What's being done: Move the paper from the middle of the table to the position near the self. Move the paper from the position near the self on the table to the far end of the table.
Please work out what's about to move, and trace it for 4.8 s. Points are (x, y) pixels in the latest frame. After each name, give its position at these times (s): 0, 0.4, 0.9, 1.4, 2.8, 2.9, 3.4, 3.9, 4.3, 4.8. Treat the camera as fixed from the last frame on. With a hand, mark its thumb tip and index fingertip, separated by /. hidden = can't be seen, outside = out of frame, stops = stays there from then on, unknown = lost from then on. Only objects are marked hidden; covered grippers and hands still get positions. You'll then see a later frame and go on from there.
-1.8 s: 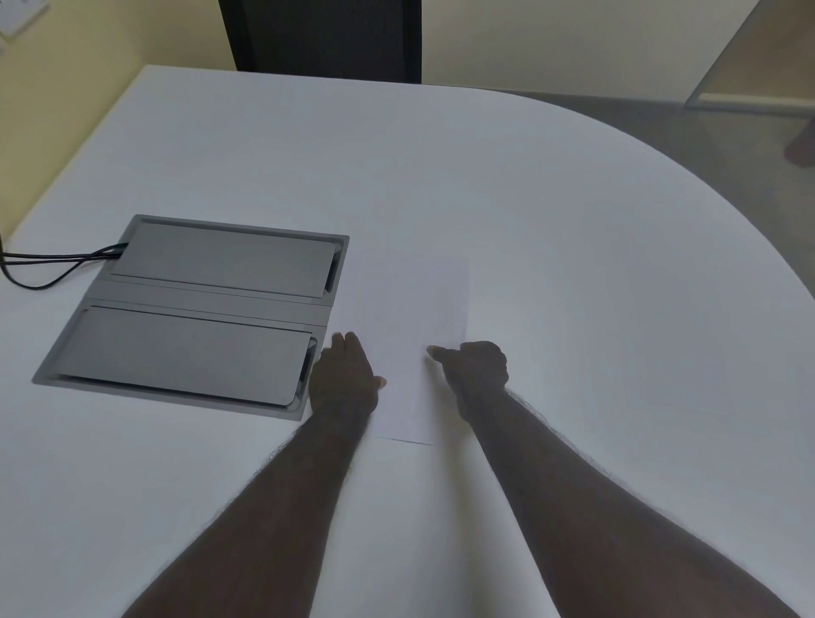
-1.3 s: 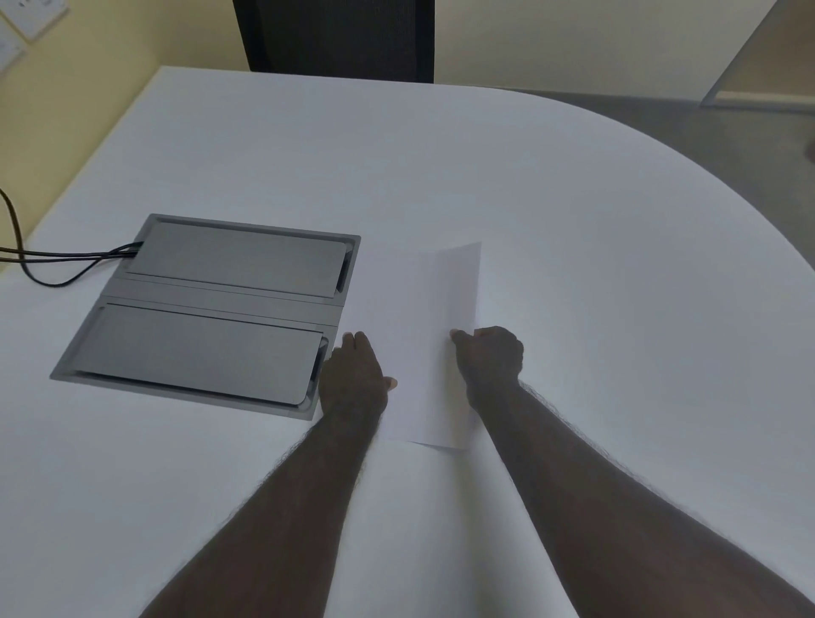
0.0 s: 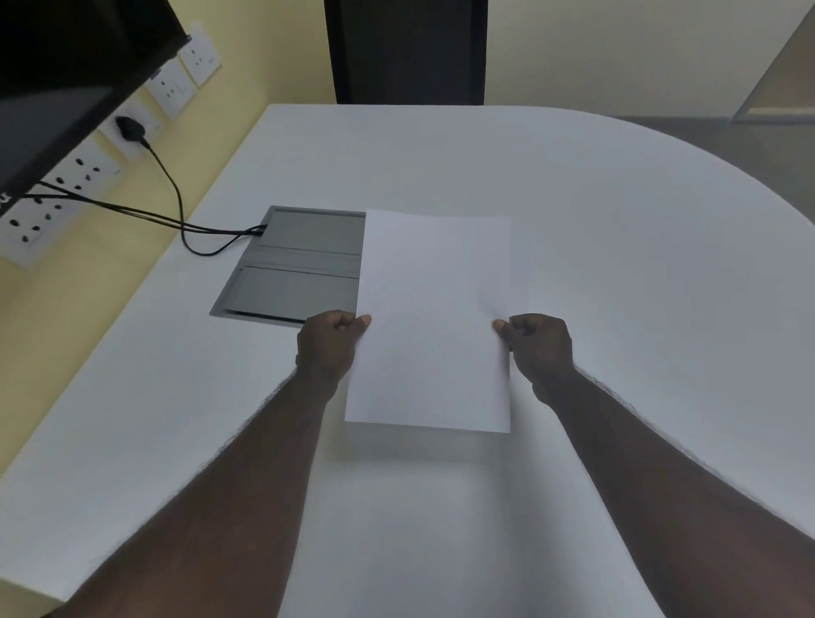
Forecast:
white paper sheet: (433, 319) (384, 379) (336, 428) (298, 455) (298, 458) (281, 432) stops
left hand: (366, 316)/(360, 332) (307, 376)/(299, 398) (258, 425)/(251, 444) (220, 451)/(207, 473) (234, 444)/(215, 458) (226, 438)/(210, 454) (248, 423)/(237, 426) (388, 409)/(360, 383) (436, 372)/(403, 348) (439, 306)/(413, 288)
right hand: (496, 323)/(504, 339) (459, 394)/(486, 421) (403, 440)/(418, 467) (355, 474)/(356, 500) (338, 466)/(357, 482) (339, 464)/(362, 477) (391, 474)/(430, 449) (552, 454)/(595, 413) (584, 405)/(618, 370) (550, 319)/(575, 305)

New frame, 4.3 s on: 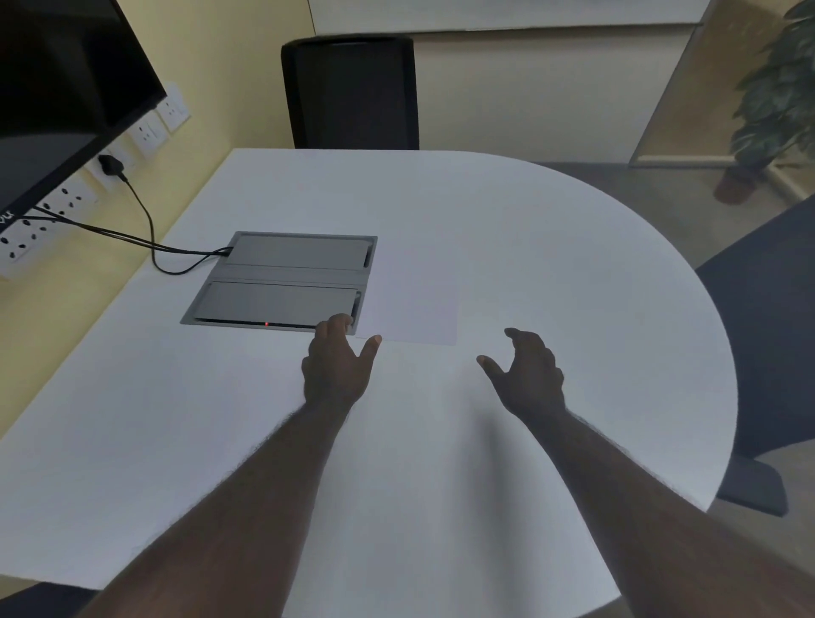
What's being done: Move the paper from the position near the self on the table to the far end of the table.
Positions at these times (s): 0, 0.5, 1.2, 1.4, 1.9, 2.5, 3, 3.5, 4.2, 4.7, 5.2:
white paper sheet: (413, 292) (413, 292) (413, 292) (413, 292) (413, 291) (412, 292) (413, 291) (413, 287) (412, 280) (436, 254) (550, 230)
left hand: (374, 334)/(349, 321) (380, 297)/(360, 286) (407, 317)/(387, 289) (406, 317)/(386, 290) (406, 316)/(384, 288) (407, 316)/(382, 285) (406, 315)/(381, 284) (404, 307)/(379, 279) (367, 273)/(356, 274) (383, 241)/(384, 255) (489, 219)/(488, 234)
right hand: (483, 354)/(508, 330) (466, 303)/(486, 294) (435, 285)/(453, 297) (433, 282)/(454, 296) (419, 274)/(426, 285) (428, 280)/(448, 291) (444, 283)/(451, 288) (450, 278)/(451, 281) (453, 266)/(455, 265) (488, 251)/(488, 250) (627, 234)/(631, 259)

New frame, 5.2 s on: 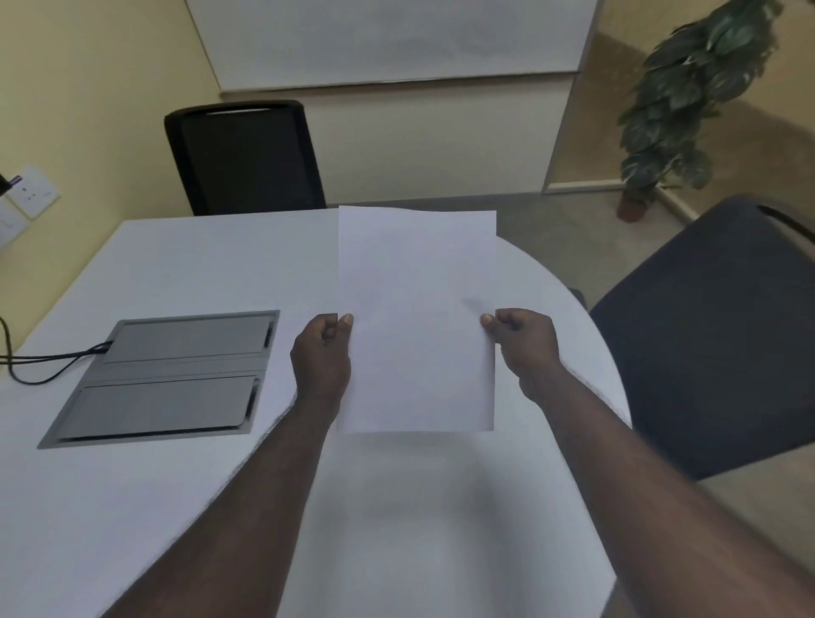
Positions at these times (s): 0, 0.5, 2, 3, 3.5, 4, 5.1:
white paper sheet: (418, 319) (583, 331) (720, 224) (614, 235) (608, 250) (549, 316) (501, 368)
left hand: (350, 317)/(353, 332) (505, 325)/(508, 338) (654, 233)/(652, 246) (600, 263)/(602, 278) (609, 283)/(607, 299) (552, 356)/(559, 366) (503, 403)/(509, 413)
right hand: (489, 319)/(498, 341) (655, 329)/(646, 340) (758, 206)/(747, 216) (608, 207)/(608, 214) (586, 224)/(608, 207) (535, 283)/(553, 269) (486, 330)/(488, 324)

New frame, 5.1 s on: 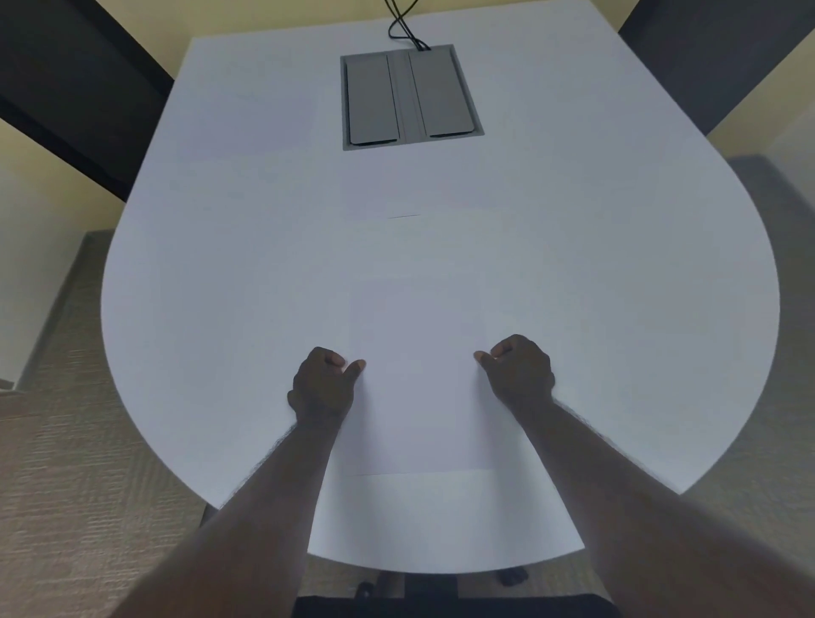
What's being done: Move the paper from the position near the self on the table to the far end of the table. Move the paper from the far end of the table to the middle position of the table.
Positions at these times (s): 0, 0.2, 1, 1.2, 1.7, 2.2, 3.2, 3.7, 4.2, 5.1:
white paper sheet: (418, 371) (403, 392) stops
left hand: (358, 360)/(341, 365) (358, 360)/(342, 367) (418, 297)/(396, 290) (521, 279)/(466, 233) outside outside outside/(728, 110) (728, 108)/(630, 117) (617, 109)/(549, 118) (434, 196)/(419, 219)
right hand: (482, 351)/(495, 356) (481, 351)/(494, 355) (575, 320)/(595, 287) (731, 307)/(770, 241) outside outside outside (776, 47)/(755, 5) (629, 63)/(603, 29) (464, 154)/(436, 140)

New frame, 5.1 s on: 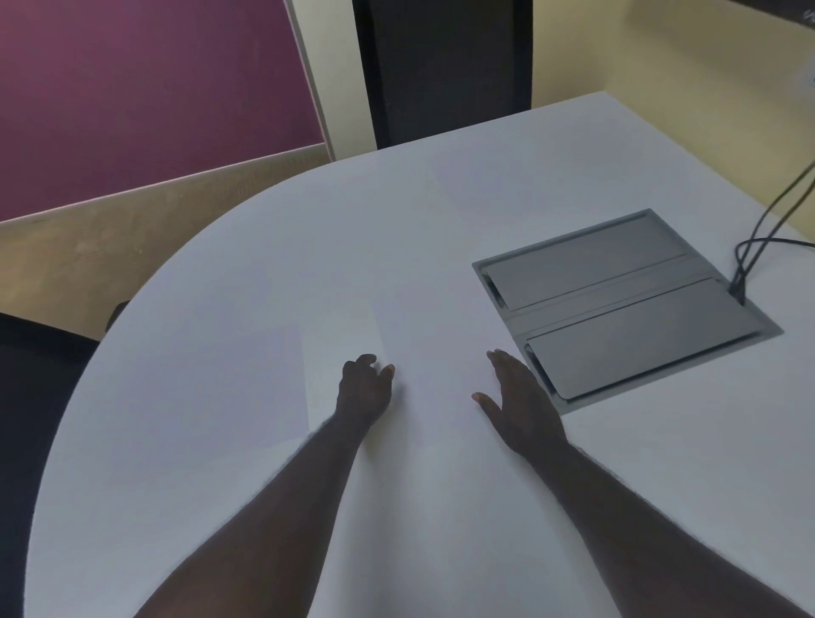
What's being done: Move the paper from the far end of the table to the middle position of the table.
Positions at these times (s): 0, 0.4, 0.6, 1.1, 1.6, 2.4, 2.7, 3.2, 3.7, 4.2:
white paper sheet: (448, 354) (448, 353) (448, 353) (447, 351) (435, 348) (428, 404) (465, 499) outside outside outside
right hand: (479, 390)/(493, 350) (479, 390)/(492, 353) (477, 390)/(491, 352) (475, 389)/(491, 347) (490, 340)/(499, 341) (504, 387)/(516, 404) (583, 492)/(581, 518) outside outside outside

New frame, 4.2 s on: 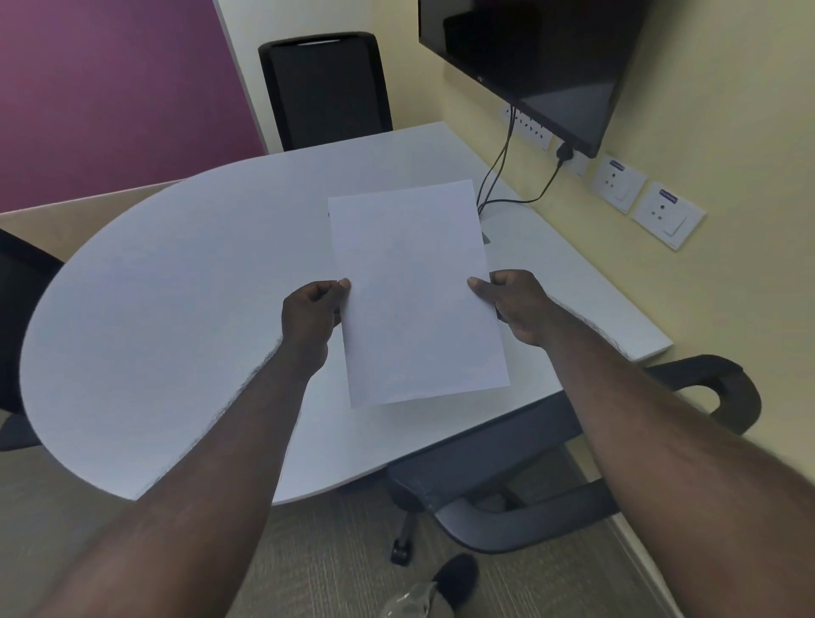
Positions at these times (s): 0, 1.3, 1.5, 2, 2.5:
white paper sheet: (415, 292) (444, 319) (443, 321) stops
left hand: (348, 283)/(350, 294) (395, 316)/(396, 328) (398, 319)/(398, 331) (400, 327)/(393, 335) (402, 320)/(393, 333)
right hand: (470, 281)/(467, 293) (474, 311)/(491, 313) (475, 312)/(484, 317) (473, 314)/(485, 312) (471, 303)/(486, 306)

